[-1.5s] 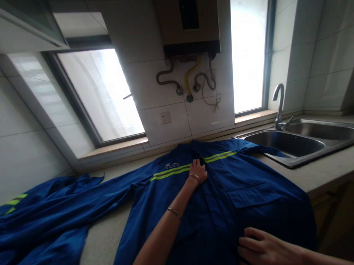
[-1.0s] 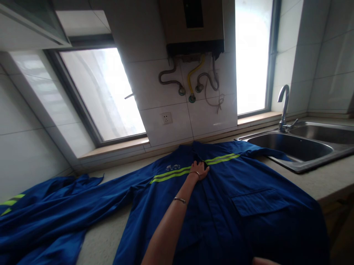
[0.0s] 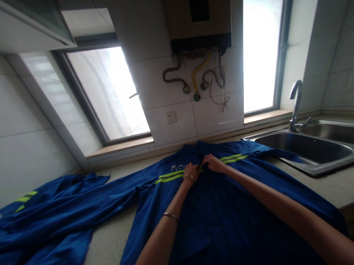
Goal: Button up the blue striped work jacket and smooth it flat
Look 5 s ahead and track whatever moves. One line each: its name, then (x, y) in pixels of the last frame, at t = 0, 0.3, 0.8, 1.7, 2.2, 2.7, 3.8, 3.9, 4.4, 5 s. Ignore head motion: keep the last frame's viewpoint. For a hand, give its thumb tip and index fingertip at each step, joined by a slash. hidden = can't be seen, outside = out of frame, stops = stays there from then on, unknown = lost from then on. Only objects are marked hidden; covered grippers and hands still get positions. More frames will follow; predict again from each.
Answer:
left hand: (199, 168)/(199, 166) (198, 168)/(198, 166) (198, 167)/(198, 168) (205, 163)/(205, 166) (207, 165)/(206, 167) (207, 167)/(205, 167) (204, 168)/(204, 168) (203, 168)/(205, 167) unknown

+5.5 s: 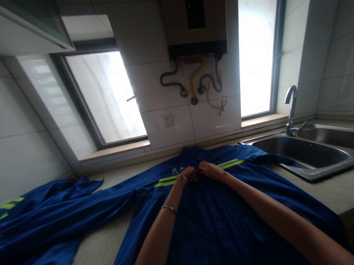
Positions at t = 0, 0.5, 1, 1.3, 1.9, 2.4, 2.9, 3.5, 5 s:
left hand: (201, 168)/(195, 173) (201, 175)/(199, 174) (200, 175)/(201, 174) (200, 174)/(201, 173) (198, 173)/(201, 173) (199, 174)/(201, 171) (199, 172)/(202, 173) (198, 173)/(202, 170) (198, 170)/(201, 172)

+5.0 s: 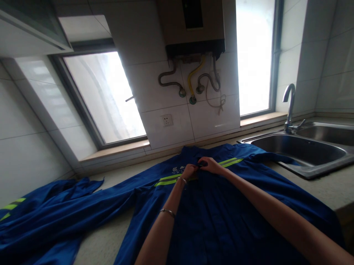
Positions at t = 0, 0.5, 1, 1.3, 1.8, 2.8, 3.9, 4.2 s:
left hand: (197, 169)/(200, 171) (196, 168)/(197, 164) (197, 167)/(196, 163) (197, 168)/(196, 164) (198, 171)/(198, 166) unknown
right hand: (201, 168)/(198, 164) (201, 166)/(200, 163) (201, 165)/(200, 162) (201, 165)/(199, 162) (206, 158)/(202, 155) (203, 164)/(202, 160) (209, 178)/(202, 181) (213, 179)/(205, 179)

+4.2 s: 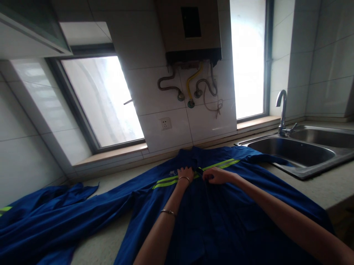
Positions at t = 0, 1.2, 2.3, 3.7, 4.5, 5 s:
left hand: (192, 171)/(192, 170) (197, 181)/(199, 183) (202, 187)/(204, 190) (204, 189)/(206, 192) stops
right hand: (212, 181)/(204, 182) (210, 185)/(206, 181) (206, 188)/(205, 185) (212, 190)/(208, 187) (210, 186)/(205, 181) (211, 186)/(202, 183)

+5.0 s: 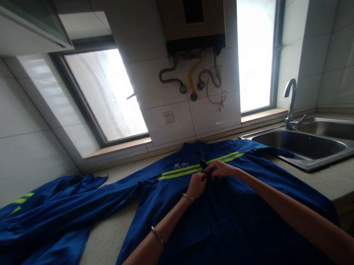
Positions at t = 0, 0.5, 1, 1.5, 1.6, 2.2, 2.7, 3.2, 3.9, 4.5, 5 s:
left hand: (206, 178)/(209, 181) (207, 175)/(207, 176) (206, 179)/(203, 174) (205, 176)/(198, 172) (205, 176)/(200, 171) (205, 178)/(200, 171) (206, 175)/(201, 170) (207, 176)/(201, 170) (200, 175)/(200, 172) (202, 180)/(199, 169) (201, 198)/(205, 196)
right hand: (213, 177)/(205, 173) (211, 179)/(203, 173) (213, 180)/(202, 172) (211, 176)/(205, 169) (211, 176)/(206, 169) (211, 176)/(209, 171) (209, 176)/(209, 167) (208, 175)/(208, 168) (209, 171)/(208, 167) (209, 171)/(207, 166) (219, 219)/(223, 212)

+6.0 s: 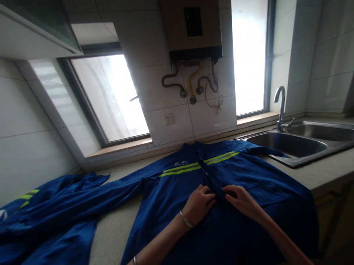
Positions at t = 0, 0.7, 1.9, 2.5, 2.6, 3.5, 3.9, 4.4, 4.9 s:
left hand: (215, 201)/(217, 198) (215, 198)/(218, 201) (215, 200)/(210, 189) (216, 199)/(210, 188) (216, 198)/(210, 186) (216, 193)/(209, 184) (216, 195)/(211, 186) (218, 193)/(210, 185) (217, 192)/(210, 188)

